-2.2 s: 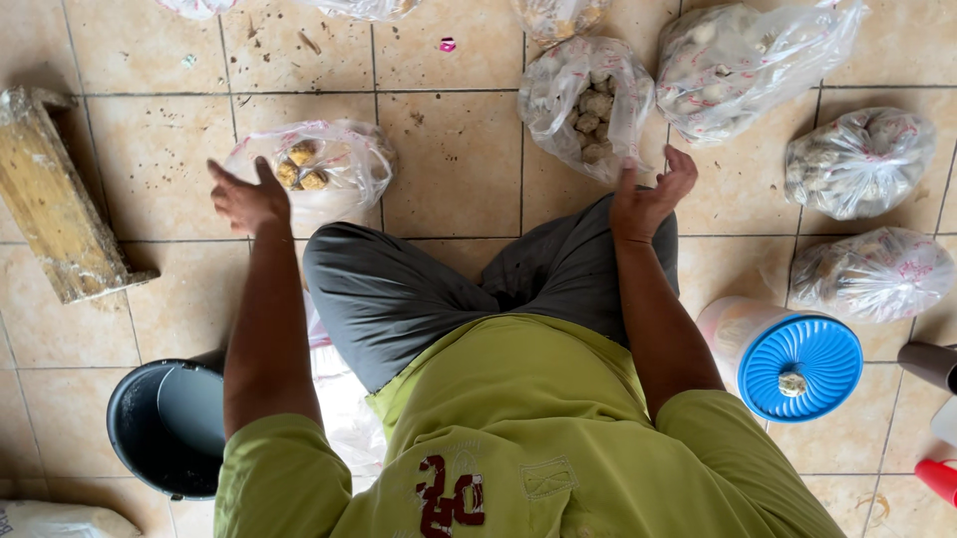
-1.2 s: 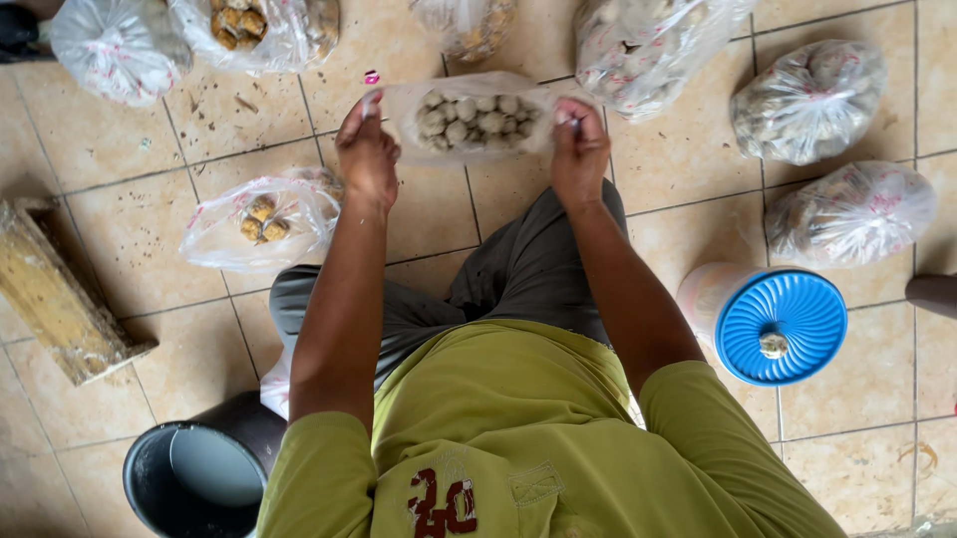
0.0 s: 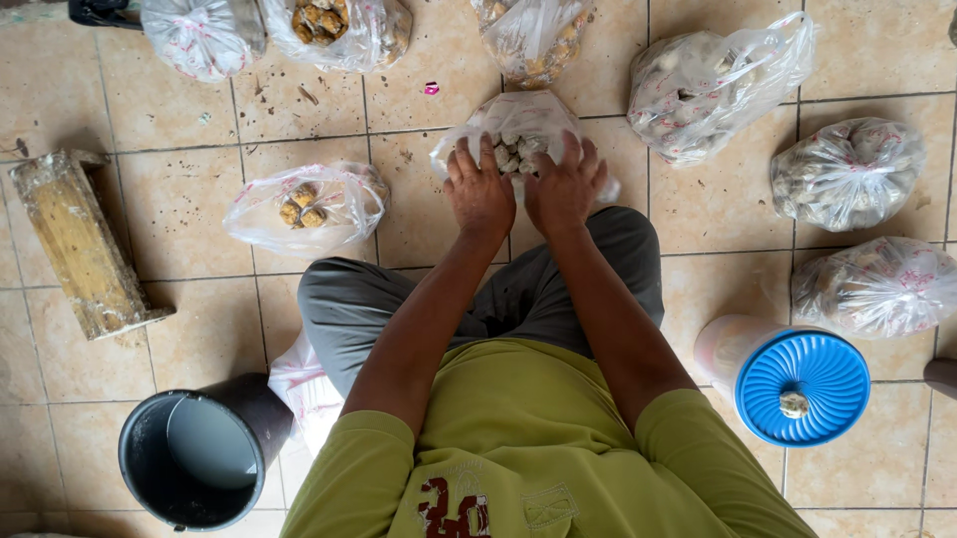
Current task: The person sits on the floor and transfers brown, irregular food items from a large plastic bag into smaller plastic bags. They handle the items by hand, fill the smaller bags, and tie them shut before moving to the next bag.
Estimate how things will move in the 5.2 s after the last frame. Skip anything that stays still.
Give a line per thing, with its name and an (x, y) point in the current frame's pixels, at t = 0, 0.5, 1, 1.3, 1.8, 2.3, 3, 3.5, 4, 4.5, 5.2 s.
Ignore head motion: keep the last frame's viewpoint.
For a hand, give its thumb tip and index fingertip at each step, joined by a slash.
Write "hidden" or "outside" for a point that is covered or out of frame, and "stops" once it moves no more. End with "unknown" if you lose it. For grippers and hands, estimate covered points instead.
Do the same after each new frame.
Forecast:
large clear plastic bag of grey-brown food balls: (520, 145) (522, 155) (549, 165) (556, 159) (554, 146) stops
small clear plastic bag with red print: hidden hidden hidden hidden hidden (274, 436) (274, 436) (274, 436) (268, 442) (417, 278) (514, 267)
left hand: (506, 180)/(481, 133) (500, 160)/(493, 148) (486, 150)/(485, 148) (503, 141)/(521, 152) (454, 200)/(447, 177) (326, 388)/(316, 389) (345, 403)/(303, 404) (428, 428)/(400, 404) (305, 443)/(301, 418) (401, 286)/(406, 260) (473, 299)/(471, 287)
right hand: (528, 180)/(538, 160) (553, 181)/(573, 133) (636, 165)/(650, 126) (619, 160)/(633, 146) (567, 200)/(570, 178) (647, 183)/(631, 171) (651, 176)/(637, 172) (647, 175)/(638, 172) (609, 181)/(606, 176) (446, 275)/(446, 241) (539, 238)/(540, 221)

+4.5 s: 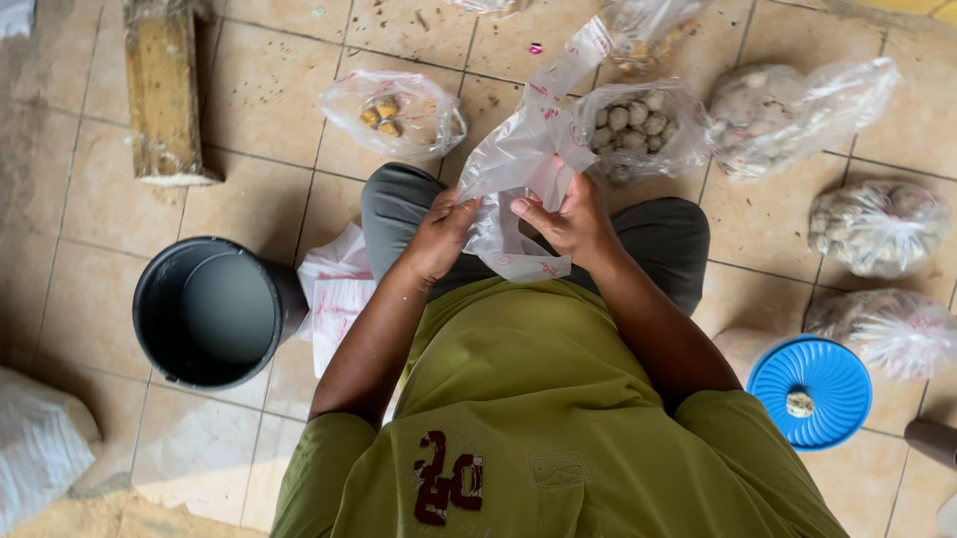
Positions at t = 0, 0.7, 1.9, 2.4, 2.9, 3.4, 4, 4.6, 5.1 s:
small clear plastic bag with red print: (526, 172) (595, 208) (552, 202) (535, 212) (569, 176) (571, 154) (568, 153) (570, 140) (579, 139)
left hand: (480, 199)/(492, 177) (527, 246)/(532, 232) (536, 229)/(543, 194) (508, 192)/(515, 166) (520, 199)/(514, 180) (521, 194)/(516, 171) (526, 201)/(527, 175) (519, 203)/(521, 184) (524, 204)/(529, 188)
right hand: (522, 205)/(533, 173) (603, 210)/(606, 196) (562, 175)/(575, 152) (541, 245)/(541, 236) (607, 174)/(616, 156) (602, 173)/(605, 146) (518, 237)/(519, 214) (618, 140)/(628, 125) (646, 168)/(653, 150)

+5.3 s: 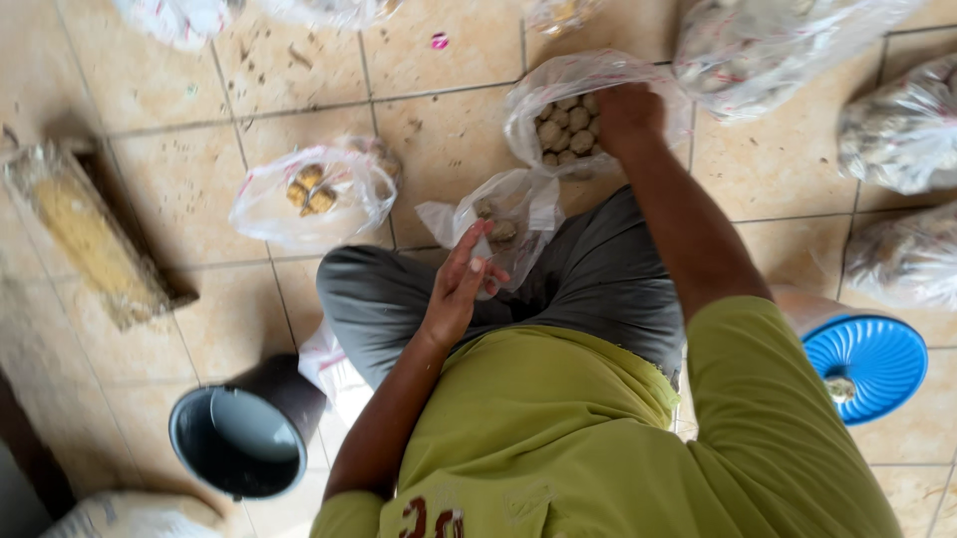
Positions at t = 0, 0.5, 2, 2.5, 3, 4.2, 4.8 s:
left hand: (476, 260)/(479, 224) (464, 258)/(448, 218) (449, 258)/(446, 222) (453, 260)/(447, 219) (478, 269)/(464, 218) (443, 265)/(444, 229) (456, 264)/(436, 218)
right hand: (606, 127)/(603, 87) (578, 135)/(582, 110) (539, 128)/(541, 112) (550, 121)/(551, 105) (468, 221)/(470, 213) (605, 121)/(611, 98) (551, 167)/(554, 149)

